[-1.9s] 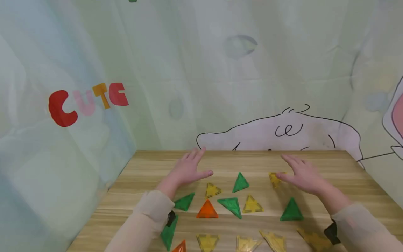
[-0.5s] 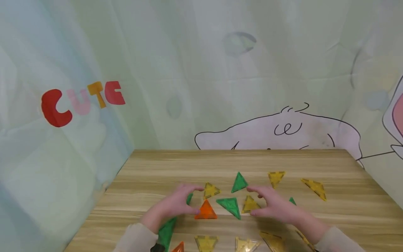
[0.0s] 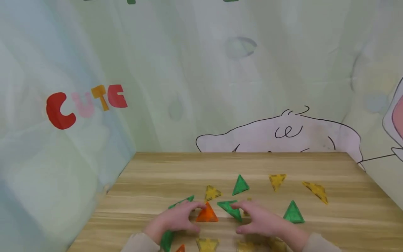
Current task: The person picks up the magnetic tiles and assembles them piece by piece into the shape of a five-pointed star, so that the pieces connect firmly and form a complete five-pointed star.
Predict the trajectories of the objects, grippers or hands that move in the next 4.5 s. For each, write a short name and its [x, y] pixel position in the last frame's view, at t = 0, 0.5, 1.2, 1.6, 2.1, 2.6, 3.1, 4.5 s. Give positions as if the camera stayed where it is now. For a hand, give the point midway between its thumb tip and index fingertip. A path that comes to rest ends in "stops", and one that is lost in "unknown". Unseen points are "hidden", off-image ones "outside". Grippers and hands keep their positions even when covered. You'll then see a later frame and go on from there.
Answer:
yellow triangular magnetic tile: [207, 245] [206, 246] [210, 235] [210, 231] [209, 230] [209, 229] [208, 229] [210, 236]
orange triangular magnetic tile: [181, 249] [181, 249] [181, 249] [181, 249] [181, 249] [181, 249] outside [192, 239]
left hand: [197, 217] [197, 219] [196, 221] [197, 221] [197, 220] [191, 217] [182, 229] [189, 219]
right hand: [225, 215] [210, 243] [211, 231] [211, 228] [210, 225] [200, 235] [200, 223] [201, 225]

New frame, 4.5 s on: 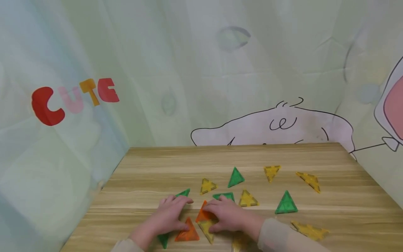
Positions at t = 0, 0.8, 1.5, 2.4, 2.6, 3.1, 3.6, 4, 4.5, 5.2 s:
orange triangular magnetic tile: [203, 213] [205, 212] [204, 211] [198, 219] [198, 219] [198, 219] [198, 220] [197, 219] [196, 218] hidden
yellow triangular magnetic tile: [207, 229] [206, 227] [205, 226] [209, 225] [209, 225] [210, 224] [209, 225] [208, 223] [206, 220] [200, 218]
orange triangular magnetic tile: [188, 232] [194, 237] [195, 239] [204, 242] [204, 241] [206, 241] [207, 242] [207, 242] [211, 237] [210, 227]
yellow triangular magnetic tile: [247, 200] [247, 200] [248, 200] [247, 200] [247, 200] [248, 200] [249, 201] [245, 204] [239, 208] [239, 210]
left hand: [185, 213] [195, 218] [196, 217] [201, 220] [201, 220] [203, 220] [202, 221] [200, 221] stops
right hand: [197, 218] [204, 210] [233, 199] [237, 198] [237, 197] [238, 200] [242, 200] [237, 201] [230, 206] [231, 209]

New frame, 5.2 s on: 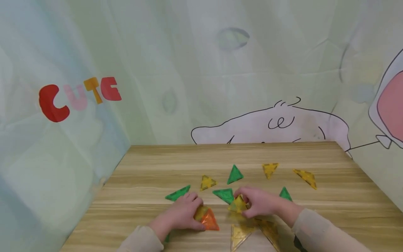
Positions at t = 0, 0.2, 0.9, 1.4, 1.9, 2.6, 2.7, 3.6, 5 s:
orange triangular magnetic tile: hidden hidden [183, 231] [184, 231] [191, 234] [190, 235] stops
yellow triangular magnetic tile: [200, 213] [199, 211] [194, 209] [193, 210] [195, 211] [195, 215] [195, 215] [195, 216] [191, 217]
orange triangular magnetic tile: [210, 221] [209, 217] [206, 213] [205, 209] [204, 209] [203, 209] [203, 210] [203, 210] [198, 212]
yellow triangular magnetic tile: [238, 205] [234, 207] [226, 211] [219, 214] [213, 215] [213, 214] [213, 213] [214, 213] [210, 211]
yellow triangular magnetic tile: [207, 183] [207, 183] [207, 183] [207, 183] [207, 183] [207, 183] [207, 183] [207, 183] [216, 190]
green right-triangle magnetic tile: [225, 195] [225, 195] [225, 195] [225, 195] [225, 195] [221, 193] [221, 193] [247, 190] [251, 188]
right hand: [230, 204] [227, 205] [220, 209] [212, 212] [208, 214] [210, 195] [212, 194] [231, 188] [208, 188]

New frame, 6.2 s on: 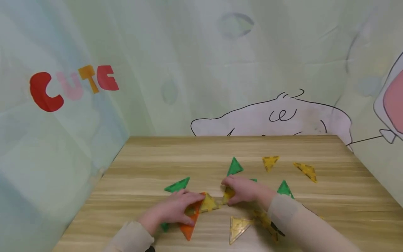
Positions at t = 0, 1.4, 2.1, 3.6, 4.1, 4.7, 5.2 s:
orange triangular magnetic tile: [187, 229] [195, 216] [195, 215] [195, 209] stops
yellow triangular magnetic tile: [190, 210] [195, 200] [194, 200] [196, 198] stops
orange triangular magnetic tile: [198, 202] [202, 192] [201, 190] [205, 190] stops
yellow triangular magnetic tile: [209, 204] [212, 191] [212, 192] [216, 196] stops
yellow triangular magnetic tile: [228, 195] [219, 205] [215, 206] [218, 210] stops
left hand: [193, 207] [197, 197] [190, 200] [190, 202] [191, 203] [191, 201] [186, 193]
right hand: [217, 192] [213, 197] [208, 197] [215, 198] [214, 199] [204, 198] [211, 191]

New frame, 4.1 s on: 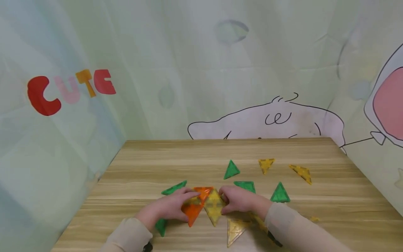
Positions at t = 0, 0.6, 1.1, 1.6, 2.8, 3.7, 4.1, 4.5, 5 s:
green right-triangle magnetic tile: [174, 188] [174, 188] [174, 188] [174, 188] [170, 191] [168, 200] [173, 197] [173, 194] [169, 195]
green right-triangle magnetic tile: [161, 226] [161, 226] [161, 226] [161, 226] [154, 208] [158, 199] [163, 195] [163, 192] [161, 191]
left hand: [188, 205] [189, 204] [184, 195] [168, 194] [150, 203] [158, 195] [163, 194] [163, 192] [176, 179]
right hand: [212, 202] [201, 200] [209, 194] [222, 186] [168, 195] [167, 194] [186, 184] [211, 175] [223, 173]

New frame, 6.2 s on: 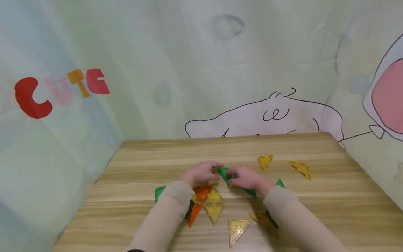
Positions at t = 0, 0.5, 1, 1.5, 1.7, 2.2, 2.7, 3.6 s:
green right-triangle magnetic tile: [251, 193] [251, 193] [251, 193] [251, 193] [245, 184] [237, 176] [229, 174] [223, 170]
green equilateral magnetic tile: [225, 174] [223, 171] [223, 168] [224, 173] [224, 173] [222, 173] [223, 173] [216, 171]
right hand: [219, 176] [220, 175] [224, 171] [231, 172] [236, 178] [229, 173] [222, 170] [226, 170]

